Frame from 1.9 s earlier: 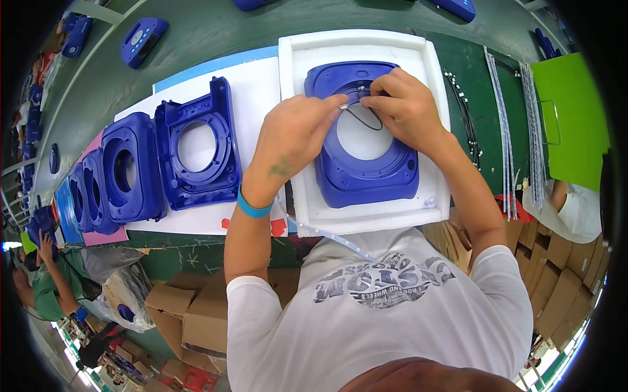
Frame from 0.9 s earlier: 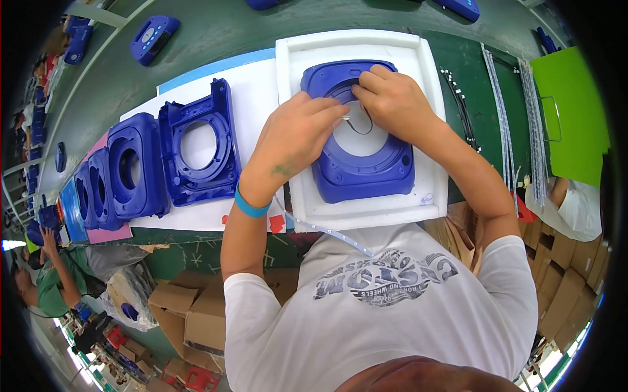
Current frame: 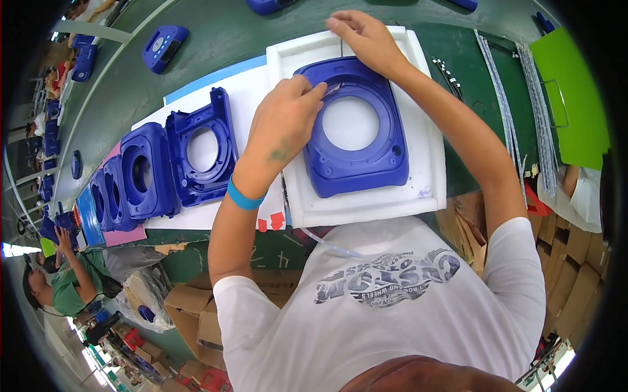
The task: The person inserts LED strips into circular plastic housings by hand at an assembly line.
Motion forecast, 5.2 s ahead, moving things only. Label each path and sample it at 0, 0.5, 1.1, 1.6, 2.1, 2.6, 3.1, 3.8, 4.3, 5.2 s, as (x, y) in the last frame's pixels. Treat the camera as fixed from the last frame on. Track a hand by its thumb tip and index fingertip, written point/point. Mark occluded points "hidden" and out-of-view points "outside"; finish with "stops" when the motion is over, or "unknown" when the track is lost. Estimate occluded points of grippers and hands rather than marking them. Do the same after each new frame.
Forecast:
blue plastic housing: (352, 127) (352, 127) (350, 127) (352, 129) (352, 128) (353, 129) (353, 129) (353, 129) (353, 129) outside
LED strip with black wire: (297, 227) (296, 230) (350, 190) (359, 168) (352, 166) (353, 168) (363, 167) (351, 169) (350, 168) hidden
left hand: (321, 104)/(328, 91) (334, 96)/(337, 86) (328, 87)/(338, 82) (336, 94)/(336, 90) (333, 84)/(339, 65) (339, 112)/(342, 90) (354, 158)/(353, 143) (358, 88)/(360, 75) (356, 90)/(374, 44) (283, 105)/(281, 99)
right hand: (321, 31)/(323, 37) (333, 271)/(322, 267) (393, 211)/(379, 208) (424, 103)/(412, 83) (410, 96)/(402, 72) (394, 97)/(381, 73) (383, 104)/(372, 92) (386, 102)/(374, 89) (387, 104)/(379, 86) (289, 9)/outside

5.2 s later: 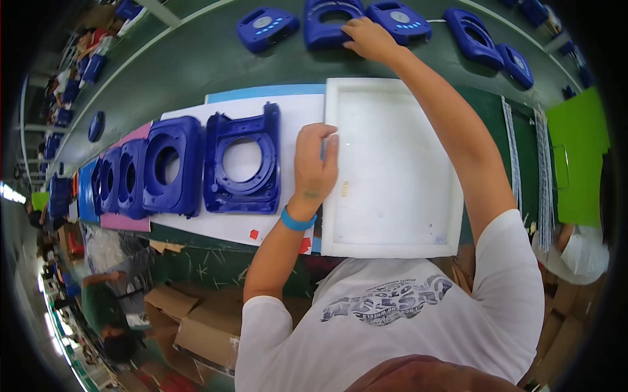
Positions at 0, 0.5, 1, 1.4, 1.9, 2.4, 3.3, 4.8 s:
blue plastic housing: (334, 20) (356, 23) (356, 23) (356, 23) (356, 23) (356, 23) (356, 23) hidden
blue plastic housing: (242, 160) (238, 160) (416, 165) (406, 187) (398, 189) (395, 188) (388, 190) (388, 190)
LED strip with black wire: hidden hidden hidden hidden (511, 169) (536, 174) (347, 230) (316, 244)
left hand: (332, 137)/(330, 131) (282, 170)/(268, 139) (345, 177)/(349, 145) (374, 162)/(367, 118) (370, 152)/(365, 123) (367, 153)/(363, 123) (378, 132)/(391, 103) (370, 197)/(389, 186)
right hand: (345, 44)/(342, 26) (409, 168)/(400, 146) (444, 204)/(466, 135) (427, 182)/(438, 150) (508, 136)/(511, 141) (532, 136)/(533, 136) (413, 172)/(418, 147) (401, 169)/(398, 158)

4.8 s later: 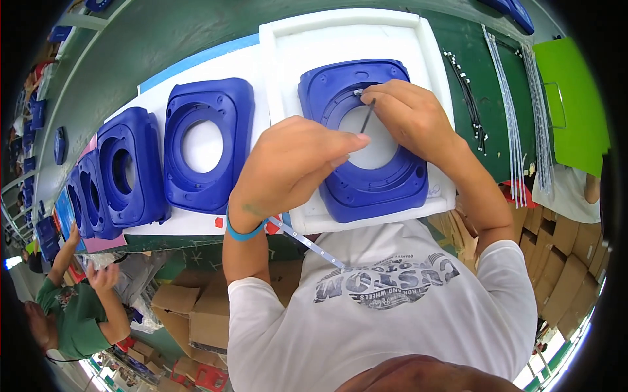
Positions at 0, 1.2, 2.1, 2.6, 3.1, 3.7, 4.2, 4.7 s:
LED strip with black wire: (285, 227) (289, 227) (291, 211) (286, 222) (374, 179) (366, 188) (376, 185) (370, 186)
left hand: (340, 158)/(363, 141) (326, 125)/(329, 118) (339, 112)/(343, 104) (345, 98)/(349, 92) (344, 95)/(346, 87) (360, 89)/(362, 58) (364, 203)/(362, 189) (366, 108)/(381, 90)
right hand: (378, 113)/(371, 101) (305, 40)/(331, 64) (389, 92)/(393, 70) (312, 270)/(295, 264) (450, 171)/(433, 156) (417, 114)/(409, 78) (410, 120)/(397, 93) (409, 119)/(397, 100)

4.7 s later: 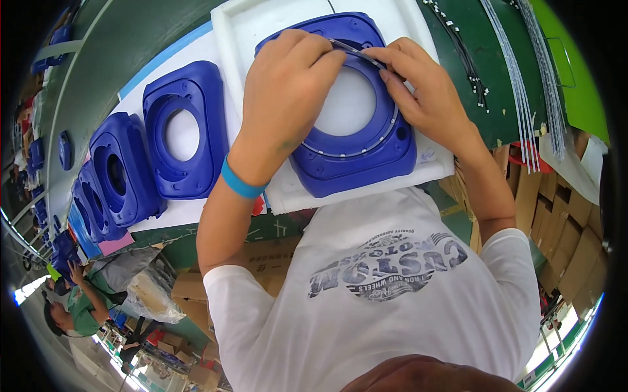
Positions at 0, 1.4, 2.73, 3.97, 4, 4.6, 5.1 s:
blue plastic housing: (185, 131) (185, 131) (173, 107) (332, 91) (330, 96) stops
LED strip with black wire: hidden hidden hidden hidden hidden (509, 79) (554, 74)
left hand: (333, 69)/(344, 47) (312, 82)/(310, 22) (224, 145)/(195, 107) (345, 175)/(364, 124) (346, 173)/(362, 123) (316, 105)/(321, 96) (311, 103)/(317, 90)
right hand: (386, 76)/(367, 55) (384, 141)/(379, 103) (371, 55)/(339, 10) (509, 47)/(516, 47) (509, 46)/(516, 48) (506, 40)/(509, 44) (552, 52)/(554, 52)

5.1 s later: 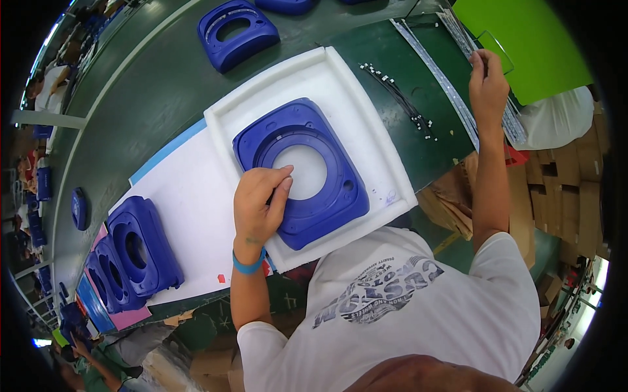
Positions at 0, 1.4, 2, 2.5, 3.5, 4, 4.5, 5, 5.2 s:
LED strip with black wire: (481, 73) (233, 256) (259, 255) (259, 257) (262, 268) (269, 267) (307, 213) stops
left hand: (289, 181)/(290, 171) (224, 160)/(232, 145) (263, 170)/(266, 160) (267, 170)/(270, 160) (274, 154)/(272, 145) (269, 146)/(270, 141) (270, 147)/(271, 142) (274, 138)/(267, 126) (276, 137)/(266, 121)
right hand: (472, 55)/(475, 53) (312, 162)/(303, 154) (293, 134)/(285, 130) (297, 137)/(288, 133) (262, 94)/(264, 76) (307, 305)/(295, 303) (364, 184)/(340, 185) (334, 145)/(317, 126) (329, 151)/(311, 122)

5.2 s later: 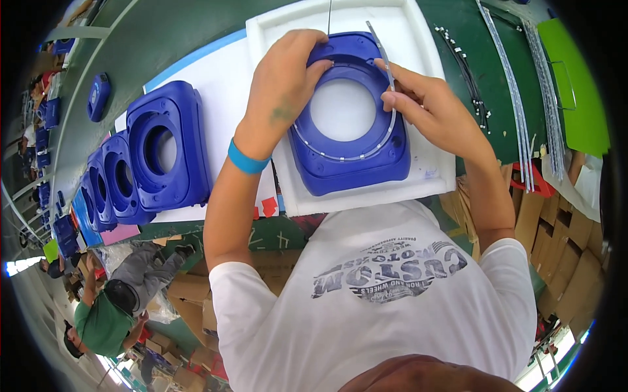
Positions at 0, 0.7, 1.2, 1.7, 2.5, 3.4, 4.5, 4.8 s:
blue plastic housing: (346, 114) (346, 113) (346, 113) (346, 113) (318, 1) outside stops
blue plastic housing: (167, 147) (167, 147) (167, 147) (167, 147) (167, 147) (167, 147) (172, 141) (183, 121)
LED strip with black wire: (346, 159) (346, 159) (346, 159) (347, 157) (323, 29) hidden hidden hidden
left hand: (329, 65)/(323, 43) (342, 94)/(343, 80) (339, 68)/(340, 62) (348, 61)/(360, 24) (263, 81)/(248, 56) (292, 93)/(291, 75) (209, 147)/(174, 132) (202, 174)/(190, 134)
right hand: (388, 97)/(375, 61) (389, 103)/(380, 84) (390, 102)/(378, 73) (389, 101)/(383, 64) (358, 77)/(351, 40) (503, 68)/(514, 64) (516, 78)/(517, 72) (512, 78)/(513, 73)

